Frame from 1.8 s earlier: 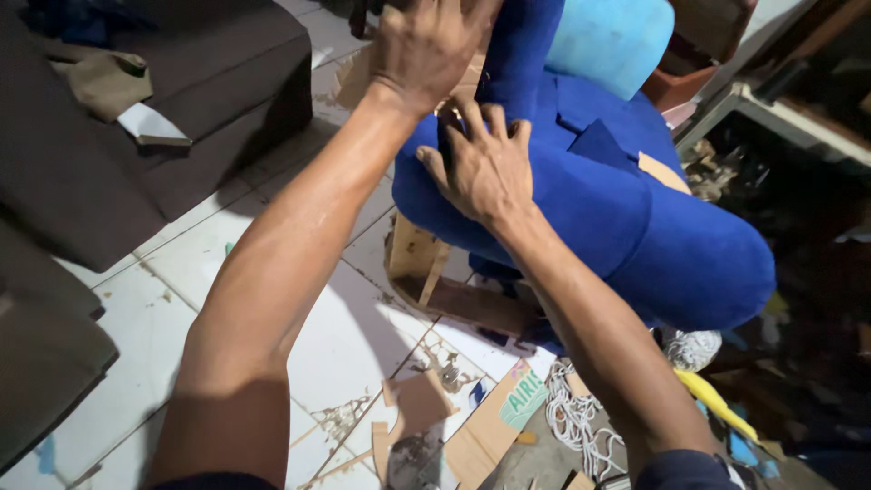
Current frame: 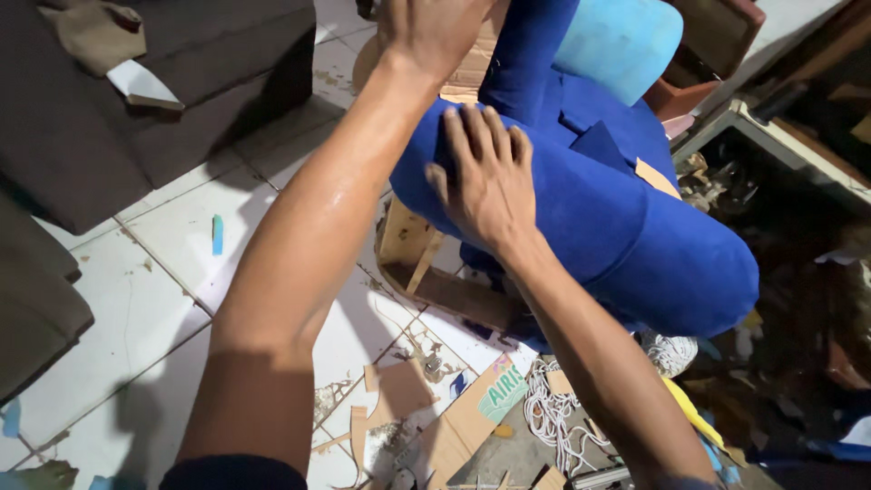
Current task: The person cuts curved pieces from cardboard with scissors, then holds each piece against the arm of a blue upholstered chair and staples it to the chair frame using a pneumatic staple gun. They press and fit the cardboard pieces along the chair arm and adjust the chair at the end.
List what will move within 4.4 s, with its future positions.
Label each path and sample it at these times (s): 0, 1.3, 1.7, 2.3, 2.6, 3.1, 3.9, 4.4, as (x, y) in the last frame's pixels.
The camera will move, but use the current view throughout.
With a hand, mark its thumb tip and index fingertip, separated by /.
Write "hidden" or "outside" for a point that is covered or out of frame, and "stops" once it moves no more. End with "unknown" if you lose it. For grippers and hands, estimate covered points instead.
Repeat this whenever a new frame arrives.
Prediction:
curved cardboard template: hidden hidden hidden (411, 52) (436, 63) (447, 68) (461, 75) (465, 81)
blue pneumatic staple gun: (606, 480) (606, 480) outside (690, 444) (623, 95) (553, 14) (576, 1) (578, 0)
right hand: (434, 172)/(452, 112) outside outside (691, 459)/(700, 396) (621, 165)/(639, 65) (511, 54)/outside (529, 63)/outside (549, 37)/outside

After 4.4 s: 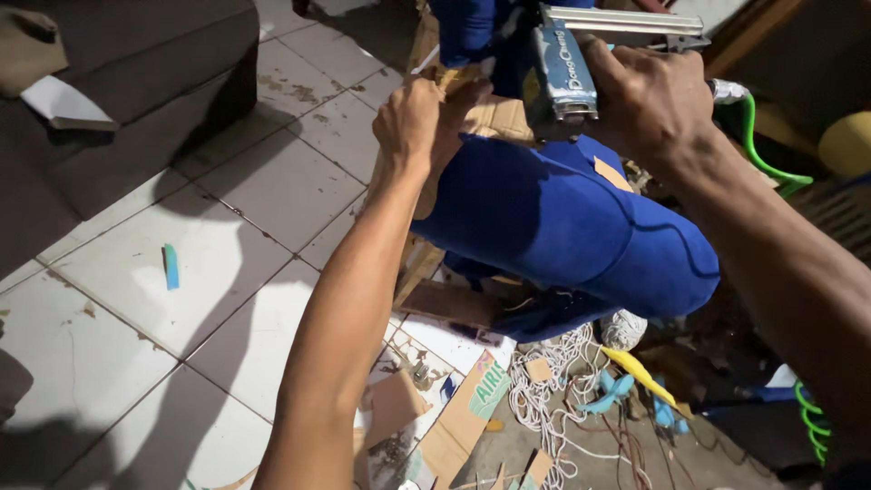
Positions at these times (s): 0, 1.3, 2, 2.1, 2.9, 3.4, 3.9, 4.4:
curved cardboard template: (470, 120) outside outside outside (622, 476) (553, 475) (530, 479) (521, 468)
blue pneumatic staple gun: (592, 68) outside outside stops
cardboard sheet with green AIRIS print: (463, 419) (463, 419) (463, 419) (463, 419) (538, 425) (545, 411) (531, 467) outside
notched brown cardboard scrap: (393, 406) (393, 406) (393, 406) (392, 421) (439, 479) stops
left hand: (442, 86)/(434, 96) outside/(343, 484) (406, 403)/(380, 372) (399, 426)/(371, 387) (525, 461)/(510, 421) (551, 478)/(554, 473) (519, 438)/(532, 408) (527, 405)/(527, 399)
right hand: (570, 99)/(588, 45) outside outside outside outside/(631, 475) outside/(591, 470) outside outside

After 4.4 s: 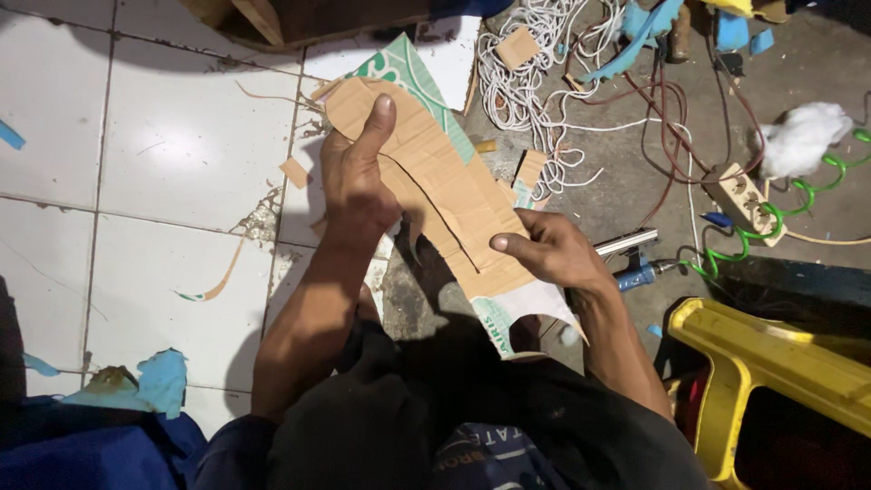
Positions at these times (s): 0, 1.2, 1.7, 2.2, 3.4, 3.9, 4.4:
curved cardboard template: (433, 177) (505, 187) (504, 138) (481, 133) (445, 137) (451, 122) (488, 123)
cardboard sheet with green AIRIS print: (456, 197) (528, 177) (530, 133) (507, 115) (481, 146) (497, 138) (534, 133)
black-handled scissors: (484, 254) (484, 254) (484, 254) (484, 254) (478, 275) (479, 269) (585, 204)
left hand: (380, 104)/(398, 91) (483, 195)/(479, 173) (487, 161)/(487, 147) (467, 151)/(475, 141) (436, 156)/(435, 137) (448, 149)/(445, 133) (483, 147)/(485, 136)
right hand: (495, 243)/(493, 232) (598, 133)/(560, 69) (499, 244)/(502, 218) (485, 236)/(488, 205) (479, 268)/(509, 226) (486, 275)/(497, 250) (529, 245)/(539, 239)

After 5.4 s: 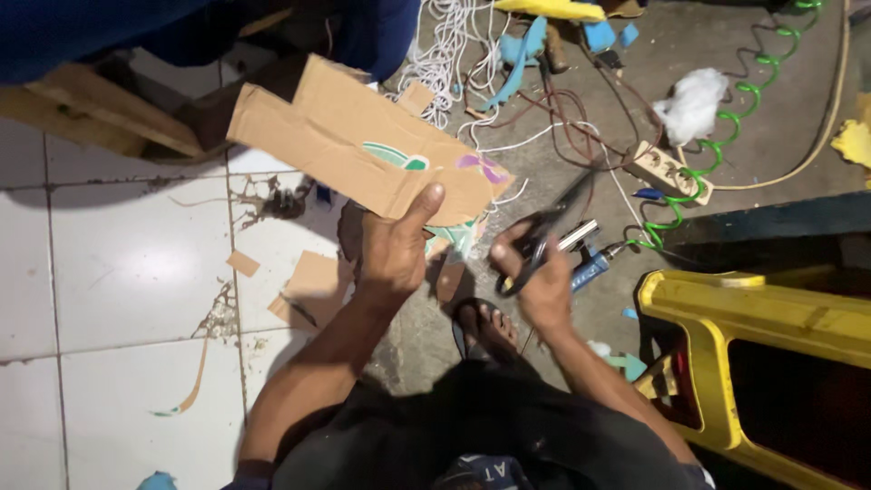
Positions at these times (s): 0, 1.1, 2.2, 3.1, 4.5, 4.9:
curved cardboard template: (357, 166) (323, 170) (406, 196) (407, 198) (401, 194) (425, 210)
cardboard sheet with green AIRIS print: (388, 139) (348, 133) (449, 185) (442, 179) (446, 183) (466, 189)
black-handled scissors: (542, 238) (497, 264) (509, 287) (547, 249) (481, 286) (500, 316)
left hand: (432, 197)/(444, 180) (416, 205)/(414, 182) (450, 275)/(459, 247) (463, 254)/(462, 231) (403, 214)/(421, 204) (425, 220)/(443, 211)
right hand: (492, 248)/(502, 240) (486, 300)/(488, 280) (506, 333)/(530, 294) (503, 279)/(520, 260) (476, 305)/(477, 279) (478, 292)/(473, 272)

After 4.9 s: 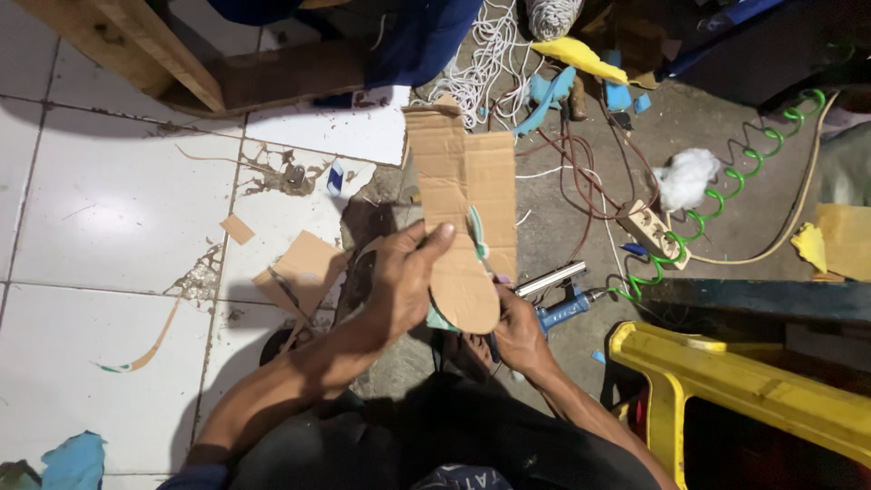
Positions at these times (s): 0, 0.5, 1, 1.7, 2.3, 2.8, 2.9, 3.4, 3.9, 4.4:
curved cardboard template: (446, 218) (464, 227) (414, 193) (422, 235) (416, 241) (442, 262) (448, 267) (458, 263) (455, 265) (459, 271)
cardboard sheet with green AIRIS print: (490, 207) (505, 217) (452, 177) (459, 225) (458, 230) (472, 200) (481, 215) (482, 179) (465, 165) (483, 173)
black-handled scissors: (494, 333) (499, 276) (547, 269) (498, 282) (474, 313) (471, 293) (476, 290) (484, 281) (486, 279) (486, 274)
left hand: (446, 227)/(463, 223) (465, 245)/(481, 244) (418, 209)/(434, 210) (397, 190)/(417, 175) (394, 187)/(412, 171) (429, 211)/(443, 195) (440, 214)/(451, 202) (449, 216)/(463, 204) (445, 211)/(455, 205) (453, 222)/(464, 212)
right hand: (471, 308)/(469, 288) (478, 310)/(476, 281) (507, 297)/(508, 274) (465, 303)/(482, 290) (466, 346)/(459, 320) (458, 312)/(461, 297) (455, 306)/(461, 291) (465, 301)/(458, 283) (479, 302)/(461, 277) (470, 289)/(460, 268)

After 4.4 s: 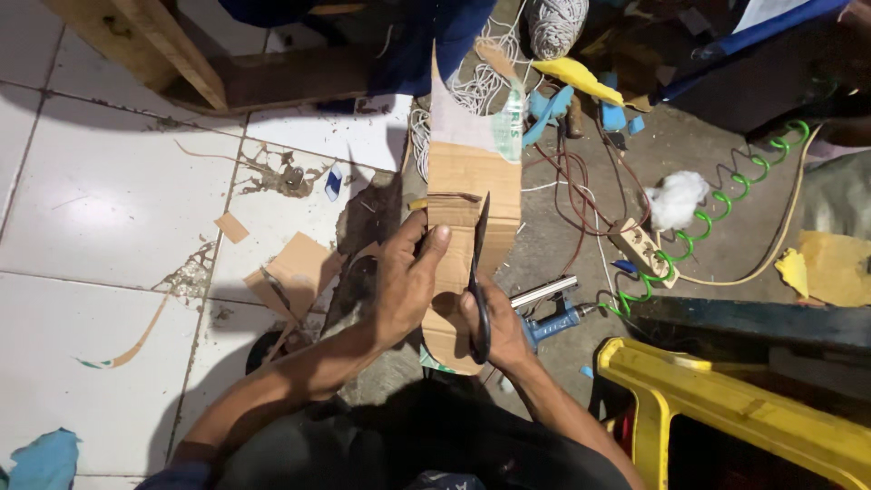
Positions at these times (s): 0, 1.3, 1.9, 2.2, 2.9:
curved cardboard template: (452, 279) (417, 298) (410, 300) (412, 293) (387, 231)
cardboard sheet with green AIRIS print: (479, 184) (521, 223) (519, 225) (520, 230) (453, 246)
black-handled scissors: (478, 283) (539, 299) (523, 292) (524, 277) (482, 268)
left hand: (448, 230)/(459, 221) (444, 263)/(438, 239) (442, 263)/(434, 237) (431, 246)/(436, 229) (351, 184)/(355, 164)
right hand: (461, 297)/(452, 276) (525, 324)/(525, 290) (514, 330)/(518, 304) (501, 307)/(507, 287) (448, 297)/(468, 283)

